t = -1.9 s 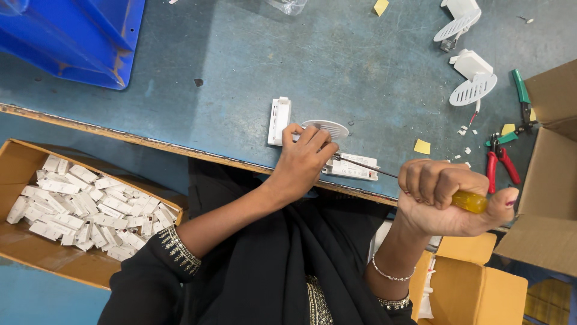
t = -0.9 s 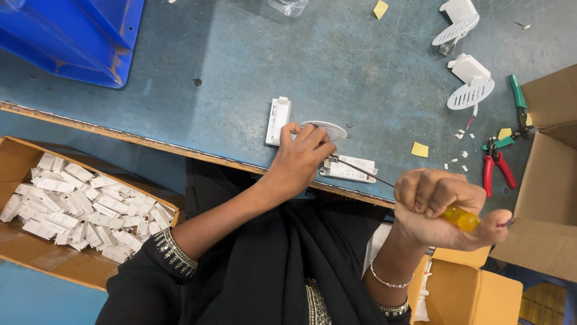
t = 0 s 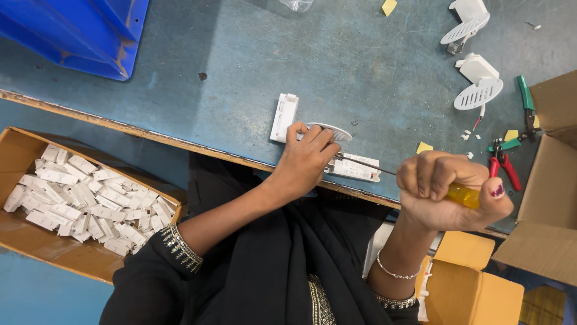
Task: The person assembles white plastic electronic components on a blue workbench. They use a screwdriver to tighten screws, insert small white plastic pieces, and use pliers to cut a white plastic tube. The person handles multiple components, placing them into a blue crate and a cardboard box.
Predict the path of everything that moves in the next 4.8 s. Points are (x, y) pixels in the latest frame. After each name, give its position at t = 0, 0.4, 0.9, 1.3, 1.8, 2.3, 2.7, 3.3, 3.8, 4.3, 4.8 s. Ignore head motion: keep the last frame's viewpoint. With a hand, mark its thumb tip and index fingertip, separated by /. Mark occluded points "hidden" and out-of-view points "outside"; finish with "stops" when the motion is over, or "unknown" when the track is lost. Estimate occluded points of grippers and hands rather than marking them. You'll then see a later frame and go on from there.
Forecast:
yellow-handled screwdriver: (417, 180) (416, 180) (425, 184) (428, 194) (420, 188) (410, 178) (407, 175) (407, 173) (405, 173) (401, 174) (401, 176)
left hand: (321, 155)/(336, 148) (322, 158)/(334, 151) (323, 156)/(336, 150) (329, 159)/(336, 153) (330, 161)/(336, 152) (330, 157)/(333, 148) (332, 159)/(337, 152) (329, 166)/(331, 158) (325, 161)/(331, 154) stops
right hand: (506, 182)/(446, 198) (497, 181)/(443, 195) (506, 189)/(444, 200) (524, 207)/(460, 217) (503, 190)/(450, 208) (475, 177)/(439, 201) (475, 172)/(439, 197) (471, 170)/(437, 197) (466, 176)/(434, 200) (467, 175)/(438, 197) (469, 176)/(438, 199)

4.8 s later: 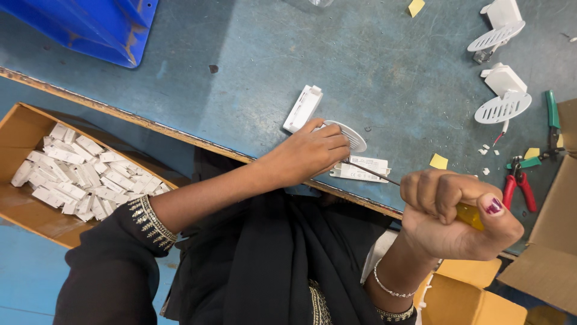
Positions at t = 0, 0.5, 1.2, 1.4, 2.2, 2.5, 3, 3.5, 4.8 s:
yellow-handled screwdriver: (422, 194) (423, 192) (480, 177) (452, 171) (452, 177) stops
white fixture with oval plate and wired driver box: (336, 138) (343, 135) (334, 139) (332, 139) (334, 121) (338, 123) (339, 129) (340, 133) (336, 133)
small grey plastic cap: hidden hidden hidden hidden hidden hidden (371, 149) (380, 158) (377, 158)
left hand: (336, 164)/(344, 156) (340, 162)/(341, 161) (330, 156)/(336, 143) (330, 151)/(336, 139) (371, 6)/outside outside (362, 138)/(378, 130) (337, 161)/(350, 140) (329, 155)/(340, 140)
right hand: (497, 200)/(458, 219) (497, 198)/(453, 216) (547, 210)/(519, 204) (468, 187)/(478, 182) (351, 166)/(372, 147) (354, 166)/(376, 147) (379, 178)/(384, 161) (376, 172)/(388, 154) (376, 171)/(386, 155)

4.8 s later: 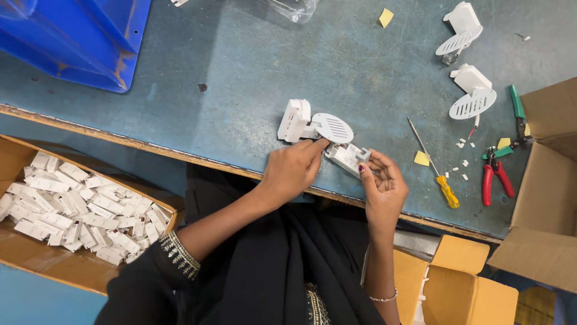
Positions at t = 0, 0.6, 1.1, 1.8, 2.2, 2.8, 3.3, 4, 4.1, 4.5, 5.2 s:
small grey plastic cap: (363, 154) (352, 149) (360, 148) (365, 140) (373, 141) (361, 140) (361, 141) (359, 142) (358, 140) (348, 140) (345, 138)
left hand: (318, 155)/(328, 140) (323, 149)/(330, 132) (328, 131)/(331, 118) (327, 127)/(332, 112) stops
right hand: (363, 167)/(371, 151) (354, 160)/(361, 143) (364, 159)/(367, 143) (369, 150)/(371, 134) (376, 153)/(380, 137) (364, 151)/(369, 135) (363, 152)/(368, 138) (360, 151)/(364, 136) (359, 150)/(363, 134) (348, 148)/(354, 133) (345, 146)/(349, 133)

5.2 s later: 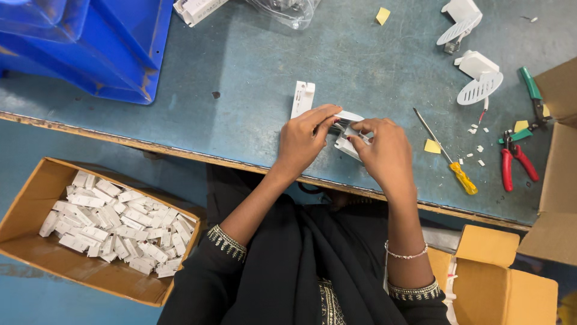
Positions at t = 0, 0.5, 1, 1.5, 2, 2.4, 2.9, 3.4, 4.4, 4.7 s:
white fixture with oval plate and wired driver box: (334, 122) (333, 120) (327, 119) (332, 121) (331, 124) (332, 123) (332, 124) (330, 122) (326, 119) (316, 113)
left hand: (334, 118)/(338, 108) (333, 117)/(337, 105) (327, 139)/(333, 130) (340, 142)/(338, 129) (339, 142)/(341, 136) (341, 142)/(346, 130) (343, 145)/(347, 127) (341, 145)/(346, 128) (337, 139)/(341, 130) (328, 125)/(331, 118)
right hand: (351, 138)/(354, 126) (348, 138)/(354, 128) (346, 139)/(351, 129) (343, 153)/(354, 137) (347, 151)/(355, 136) (346, 151)/(355, 137) (349, 154)/(358, 135) (348, 153)/(358, 135) (343, 150)/(352, 137) (345, 149)/(348, 133)

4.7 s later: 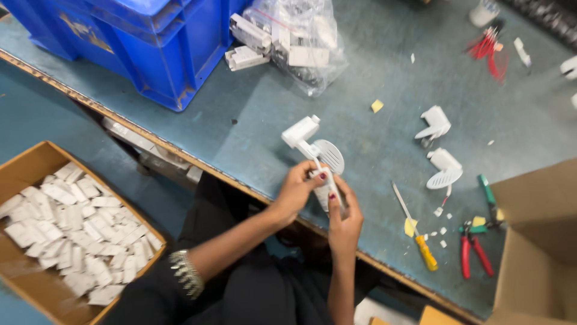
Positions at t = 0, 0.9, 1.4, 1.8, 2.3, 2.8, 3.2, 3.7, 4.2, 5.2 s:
white fixture with oval slotted plate: (435, 125) (435, 125) (435, 125) (441, 116) (445, 113) (341, 154) (322, 195) (331, 201) stops
right hand: (334, 194)/(339, 181) (342, 188)/(339, 185) (424, 150)/(423, 149) (429, 132)/(444, 124) (440, 122)/(449, 120) (364, 154)/(347, 159) (353, 214)/(349, 204) (355, 213)/(349, 208) (354, 216)/(351, 205) (350, 215)/(348, 207)

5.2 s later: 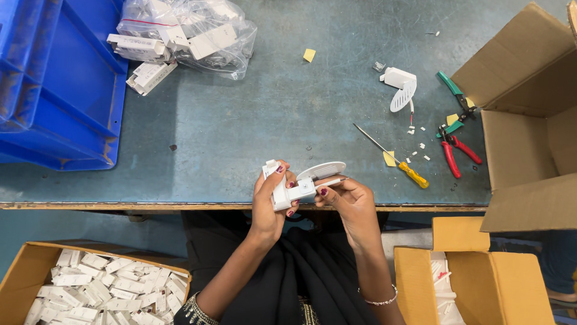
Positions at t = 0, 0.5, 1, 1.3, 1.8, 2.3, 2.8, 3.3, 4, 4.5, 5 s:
white fixture with oval slotted plate: (298, 187) (298, 187) (296, 186) (297, 186) (294, 183) (294, 186) (296, 186) (250, 169) (270, 171) (266, 164) (272, 158)
thin white plastic tube: (328, 184) (331, 183) (324, 184) (325, 184) (321, 181) (321, 186) (323, 186) (276, 160) (322, 171) (353, 168) (339, 198)
left hand: (277, 168)/(286, 168) (278, 169)/(285, 168) (276, 169)/(284, 169) (276, 169)/(285, 169) (271, 167)/(281, 168) (274, 169)/(282, 171) (276, 168)/(285, 172) (236, 158)/(243, 161) (259, 155)/(262, 157) (261, 139)/(247, 125) (339, 203)/(343, 182)
right hand: (323, 190)/(318, 182) (326, 186)/(321, 183) (337, 186)/(331, 177) (342, 183)/(338, 179) (336, 184)/(330, 177) (336, 186)/(332, 181) (340, 182)/(337, 180) (386, 164)/(384, 165) (335, 169)/(330, 168) (365, 167)/(362, 161) (345, 195)/(340, 191)

